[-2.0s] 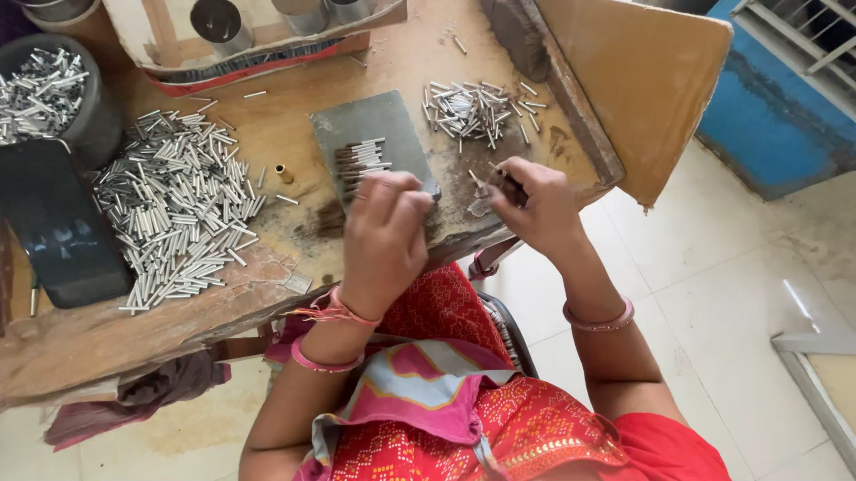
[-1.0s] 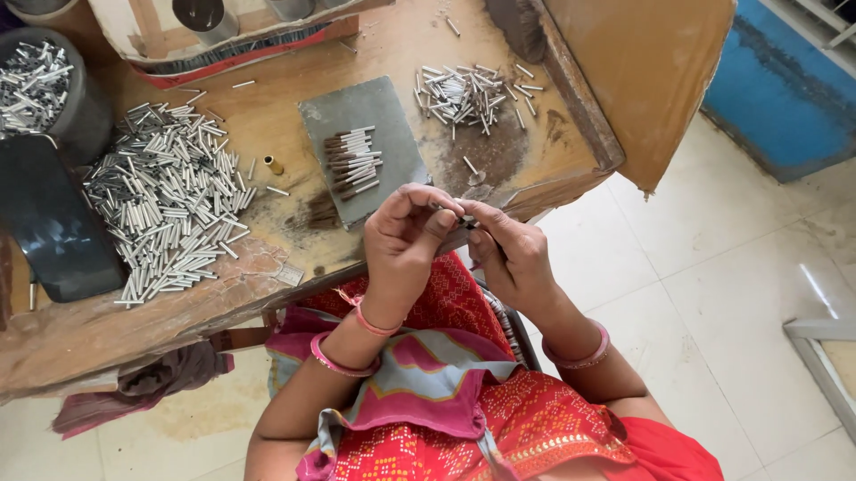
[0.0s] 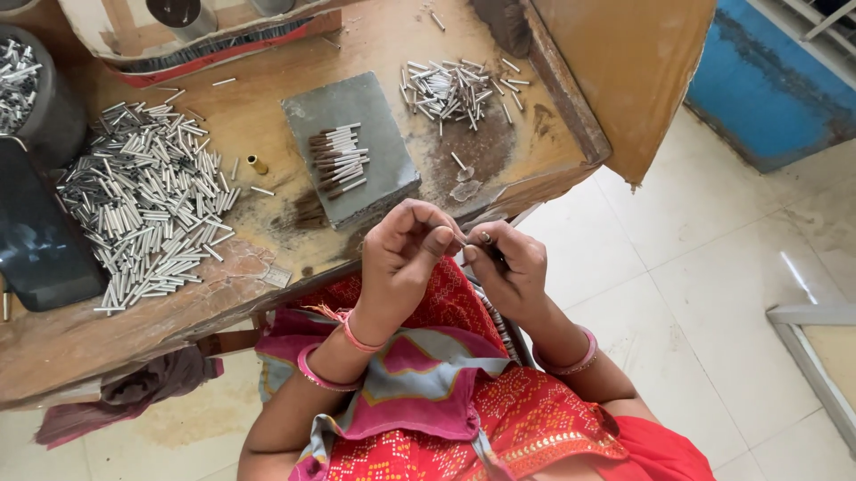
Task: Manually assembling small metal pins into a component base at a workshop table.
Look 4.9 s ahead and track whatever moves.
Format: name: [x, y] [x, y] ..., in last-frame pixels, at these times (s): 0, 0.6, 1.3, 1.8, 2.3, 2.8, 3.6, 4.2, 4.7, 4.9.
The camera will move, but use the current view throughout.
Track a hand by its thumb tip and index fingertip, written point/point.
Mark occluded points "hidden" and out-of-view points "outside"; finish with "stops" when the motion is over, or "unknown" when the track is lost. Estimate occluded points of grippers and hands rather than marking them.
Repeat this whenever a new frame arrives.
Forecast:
bunch of brown bristles: [494, 251] [501, 265] [480, 147] [483, 207] [451, 231] [468, 260] [487, 273] [517, 203] [506, 147] [494, 199]
small silver metal tube: [461, 242] [469, 252] [390, 194] [350, 192] [350, 192] [350, 192] [350, 192] [350, 192] hidden hidden
small silver metal tube: [457, 160] [457, 160] [465, 155] [451, 204] [432, 219] [443, 243] [460, 253] [443, 233] [370, 173] [352, 181]
small silver metal tube: hidden hidden hidden hidden hidden hidden hidden hidden [492, 147] [455, 191]
left hand: [449, 232]/[447, 226] [465, 251]/[454, 245] [388, 197]/[380, 194] [439, 205]/[430, 194] [420, 209]/[415, 207] [435, 235]/[426, 228] [438, 258]/[438, 252] [435, 242]/[433, 234] [374, 175]/[368, 160] [456, 199]/[441, 175]
right hand: [470, 245]/[473, 242] [472, 254]/[476, 251] [474, 153]/[489, 148] [459, 207]/[463, 201] [456, 225]/[440, 204] [451, 247]/[439, 208] [458, 263]/[469, 258] [492, 191]/[490, 193] [500, 150]/[511, 142] [463, 199]/[471, 190]

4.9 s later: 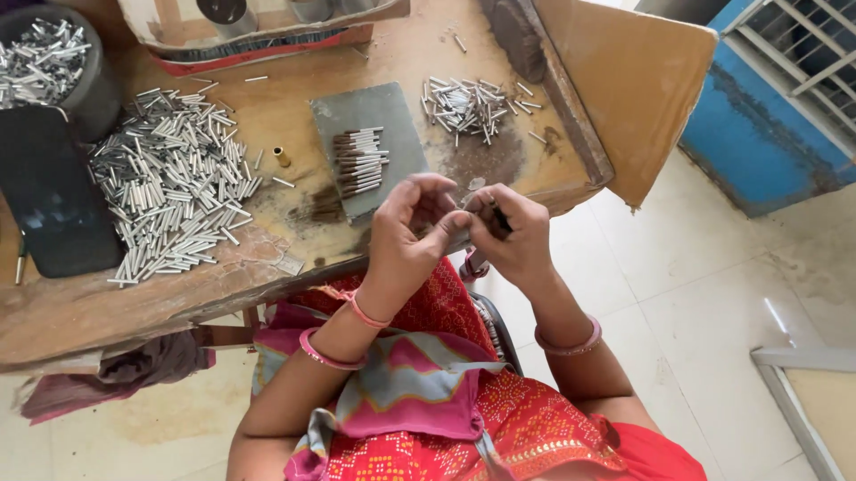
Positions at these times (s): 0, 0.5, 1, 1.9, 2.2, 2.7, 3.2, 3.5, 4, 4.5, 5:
bunch of brown bristles: [498, 218] [460, 230] [457, 248] [458, 272] [493, 283] [500, 289] [489, 305] [466, 277] [472, 289] [477, 284] [468, 287]
small silver metal tube: [463, 207] [448, 224] [447, 243] [415, 244] [464, 269] [470, 276] [458, 280] [455, 263] [462, 266] stops
left hand: [464, 214]/[452, 191] [433, 216]/[429, 212] [436, 230]/[432, 228] [402, 240]/[397, 232] [454, 272]/[455, 262] [449, 270]/[453, 265] [449, 267]/[451, 266] [442, 255]/[445, 253] [452, 261]/[451, 255] stops
right hand: [469, 215]/[476, 208] [467, 231]/[451, 213] [464, 249]/[451, 214] [462, 274]/[448, 247] [467, 272]/[470, 258] [476, 278]/[483, 274] [472, 295]/[471, 292] [445, 286]/[458, 254] [456, 288]/[455, 269] [452, 273]/[451, 252] [445, 281]/[442, 263]

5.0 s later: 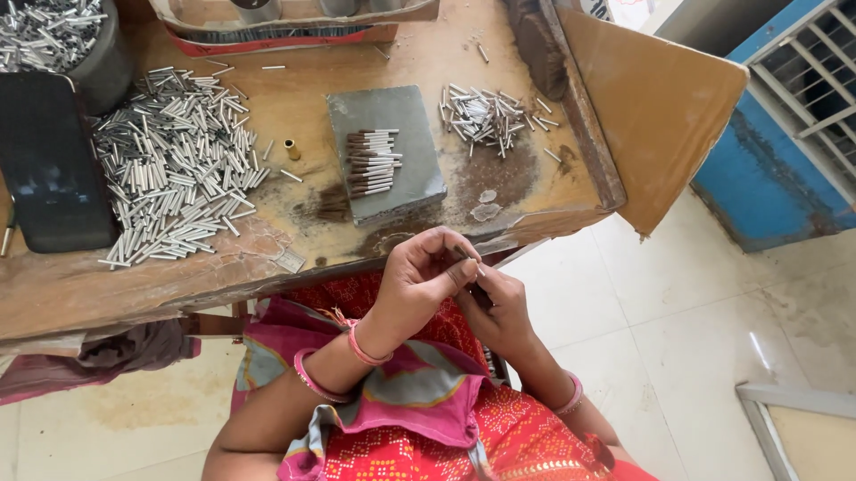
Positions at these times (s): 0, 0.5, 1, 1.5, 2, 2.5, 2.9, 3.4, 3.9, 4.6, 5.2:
bunch of brown bristles: [479, 294] [473, 296] [478, 299] [487, 298] [500, 300] [502, 296] [566, 153] [520, 244] [487, 242] [492, 280] [498, 276]
small silver metal tube: [477, 271] [473, 269] [485, 270] [486, 272] [479, 278] [479, 272] [423, 191] [402, 177] stops
small silver metal tube: [552, 155] [552, 155] [552, 155] [552, 155] [552, 155] [552, 155] [556, 152] [487, 222] [479, 233] [473, 264] [419, 230]
left hand: [472, 266]/[472, 260] [468, 264]/[468, 259] [482, 267]/[482, 260] [480, 270]/[482, 263] [475, 285]/[466, 277] [479, 273]/[470, 260] [419, 197]/[410, 187] [483, 229]/[477, 211] [471, 230]/[466, 227] [470, 257]/[463, 257] [402, 215]/[400, 214]
right hand: [456, 286]/[455, 267] [452, 292]/[449, 270] [456, 295]/[455, 272] [467, 294]/[465, 277] [476, 290]/[478, 281] [479, 283]/[477, 280] [561, 156]/[570, 150] [491, 230]/[499, 226] [492, 242]/[482, 221] [474, 271]/[476, 227] [486, 270]/[481, 240]

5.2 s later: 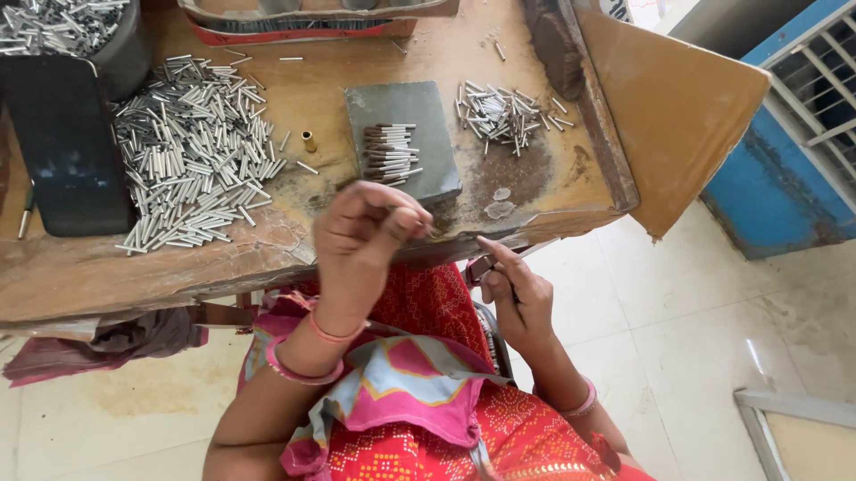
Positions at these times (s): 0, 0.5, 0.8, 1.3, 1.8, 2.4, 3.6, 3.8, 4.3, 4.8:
bunch of brown bristles: [503, 277] [511, 282] [508, 287] [500, 293] [464, 299] [452, 308] [451, 313] [446, 313] [451, 316] [532, 157]
small silver metal tube: [428, 227] [486, 262] [480, 268] [467, 275] [430, 279] [416, 289] [419, 299] [416, 299] [419, 299] [411, 223]
left hand: [410, 212]/[408, 210] [474, 258]/[477, 249] [468, 255]/[470, 255] [453, 273]/[454, 256] [417, 270]/[418, 268] [410, 285]/[406, 284] [409, 304]/[402, 298] [405, 300]/[389, 294] [409, 293]/[401, 290] [402, 227]/[398, 222]
right hand: [491, 270]/[487, 239] [485, 269]/[492, 268] [483, 273]/[491, 273] [469, 277]/[480, 277] [438, 282]/[446, 282] [420, 299]/[427, 284] [424, 301]/[427, 292] [423, 305]/[426, 298] [425, 302]/[429, 296] [514, 148]/[534, 151]

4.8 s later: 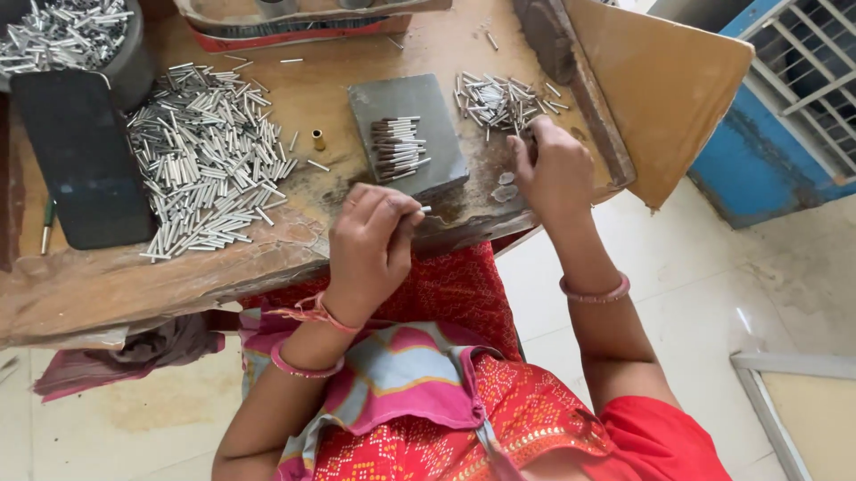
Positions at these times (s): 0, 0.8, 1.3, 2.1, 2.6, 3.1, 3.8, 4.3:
bunch of brown bristles: [531, 144] [519, 187] [496, 249] [476, 280] [482, 278] [490, 291] [485, 303] [491, 297]
small silver metal tube: [423, 210] [395, 185] stops
small silver metal tube: [516, 131] [475, 184] [479, 236] [457, 267] [461, 265] [463, 279] [453, 274] [464, 281]
left hand: [414, 214]/[411, 208] [464, 201]/[480, 177] [424, 234]/[418, 231] [445, 253]/[440, 251] [441, 260]/[439, 254] [454, 272]/[455, 266] [448, 269]/[447, 266] [460, 271]/[456, 268]
right hand: [514, 136]/[533, 139] [490, 184]/[486, 182] [496, 251]/[485, 230] [466, 274]/[458, 241] [467, 276]/[464, 258] [463, 284]/[475, 276] [465, 296]/[471, 293] [470, 286]/[471, 283]

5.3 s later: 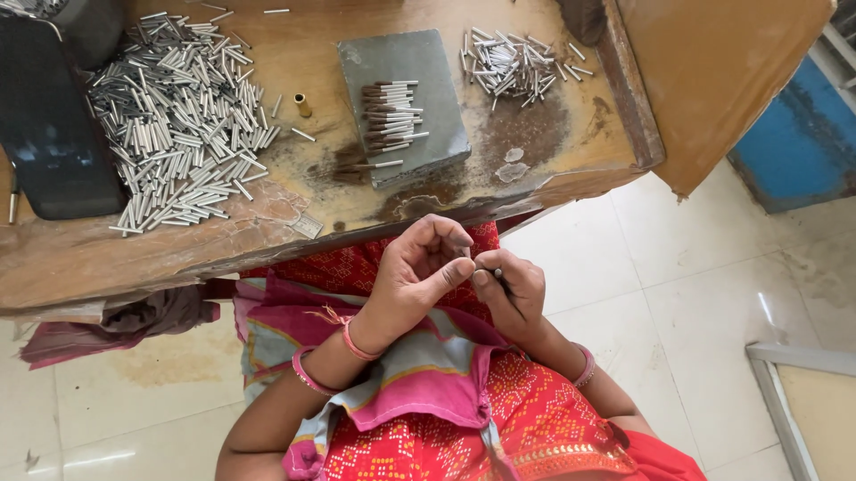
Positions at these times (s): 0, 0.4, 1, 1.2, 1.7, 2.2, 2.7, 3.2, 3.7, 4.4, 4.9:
bunch of brown bristles: [506, 285] [502, 279] [505, 276] [507, 273] [512, 267] [507, 267] [506, 268] [506, 276] [490, 296] [495, 286] [488, 282]
small silver metal tube: [476, 270] [475, 266] [482, 261] [486, 258] [489, 255] [485, 256] [487, 258] [487, 263] [487, 263] [480, 266] [473, 262]
left hand: [467, 262]/[465, 244] [467, 258]/[463, 254] [478, 253]/[474, 252] [481, 251]/[479, 249] [484, 248]/[482, 246] [482, 247]/[478, 245] [482, 250]/[480, 249] [483, 253]/[481, 252] [481, 249]/[479, 251] [478, 265]/[472, 264] [469, 260]/[462, 259]
right hand: [480, 268]/[477, 269] [478, 266]/[476, 267] [482, 265]/[484, 264] [485, 264]/[488, 265] [492, 261]/[490, 265] [488, 263]/[483, 269] [490, 263]/[485, 269] [487, 270]/[486, 276] [468, 294]/[473, 292] [471, 283]/[472, 277] [466, 281]/[466, 281]

